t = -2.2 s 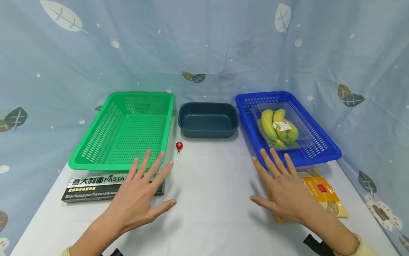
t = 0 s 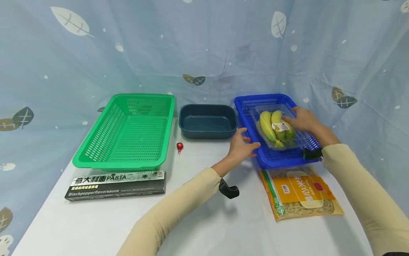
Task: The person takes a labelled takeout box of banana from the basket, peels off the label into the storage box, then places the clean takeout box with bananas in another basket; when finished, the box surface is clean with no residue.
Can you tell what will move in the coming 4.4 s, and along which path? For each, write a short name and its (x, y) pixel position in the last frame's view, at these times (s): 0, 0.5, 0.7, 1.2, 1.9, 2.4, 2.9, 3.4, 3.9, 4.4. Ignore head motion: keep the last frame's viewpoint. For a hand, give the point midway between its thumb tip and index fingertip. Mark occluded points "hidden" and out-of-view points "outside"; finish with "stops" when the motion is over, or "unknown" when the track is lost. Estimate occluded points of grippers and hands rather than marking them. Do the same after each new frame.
clear plastic takeout box of bananas: (276, 127) (274, 129) (273, 129) (273, 129) (272, 125) (276, 116) (275, 109) (261, 107) (244, 107) (231, 126)
white label sticker with banana picture: (280, 127) (274, 128) (273, 127) (273, 127) (273, 123) (276, 111) (274, 107) (258, 105) (238, 106) (223, 123)
left hand: (253, 136) (253, 136) (253, 136) (253, 136) (253, 137) (253, 137) (253, 132) (242, 121) (219, 116) (199, 128)
right hand: (288, 112) (290, 117) (288, 119) (287, 119) (292, 115) (299, 103) (301, 95) (288, 96) (273, 104) (272, 107)

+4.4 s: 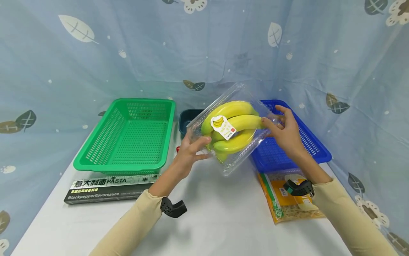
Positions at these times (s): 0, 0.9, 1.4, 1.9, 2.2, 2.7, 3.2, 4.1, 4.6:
clear plastic takeout box of bananas: (231, 129) (212, 157) (212, 178) (213, 184) (213, 182) (215, 177) stops
white label sticker with banana picture: (223, 127) (201, 148) (203, 168) (205, 173) (205, 171) (207, 166) stops
left hand: (200, 131) (177, 152) (183, 171) (187, 177) (187, 174) (187, 170) stops
right hand: (269, 111) (248, 153) (247, 175) (244, 181) (243, 181) (244, 174) (236, 173) (202, 158) (199, 160)

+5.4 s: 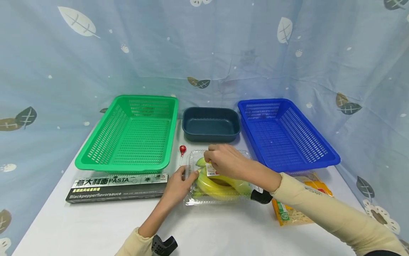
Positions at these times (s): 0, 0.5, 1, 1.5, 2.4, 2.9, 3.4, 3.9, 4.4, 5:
white label sticker with banana picture: (212, 169) (212, 169) (212, 170) (213, 171) (225, 160) (226, 146) (227, 134) (223, 126) (223, 123) (217, 121)
left hand: (192, 169) (192, 169) (192, 170) (192, 170) (193, 157) (187, 127) (187, 115) (189, 119) (192, 124) (190, 122)
right hand: (210, 162) (212, 164) (213, 164) (215, 167) (228, 159) (230, 144) (229, 129) (225, 119) (223, 116) (216, 113)

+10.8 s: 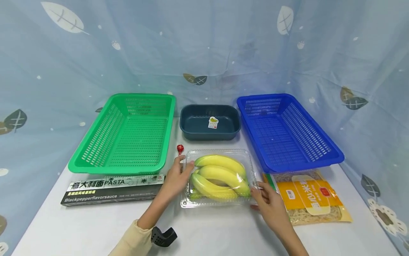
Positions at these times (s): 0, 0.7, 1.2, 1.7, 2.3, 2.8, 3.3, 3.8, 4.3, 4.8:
clear plastic takeout box of bananas: (219, 177) (225, 179) (216, 174) (198, 167) (179, 145) (158, 137) (139, 124) (135, 118) (131, 119) (134, 124)
left hand: (187, 159) (190, 165) (175, 173) (158, 174) (142, 163) (124, 157) (105, 142) (98, 135) (99, 133) (104, 133)
right hand: (252, 187) (266, 186) (260, 173) (240, 152) (216, 123) (194, 109) (172, 91) (163, 86) (156, 93) (154, 103)

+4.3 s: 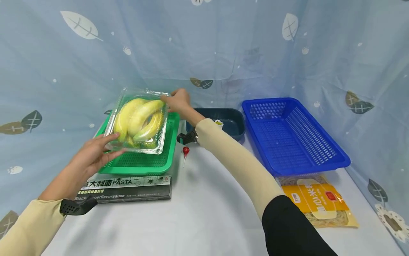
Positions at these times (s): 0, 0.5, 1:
clear plastic takeout box of bananas: (139, 121) (141, 125) (144, 130)
left hand: (107, 134) (112, 134) (118, 137)
right hand: (163, 95) (160, 105) (157, 104)

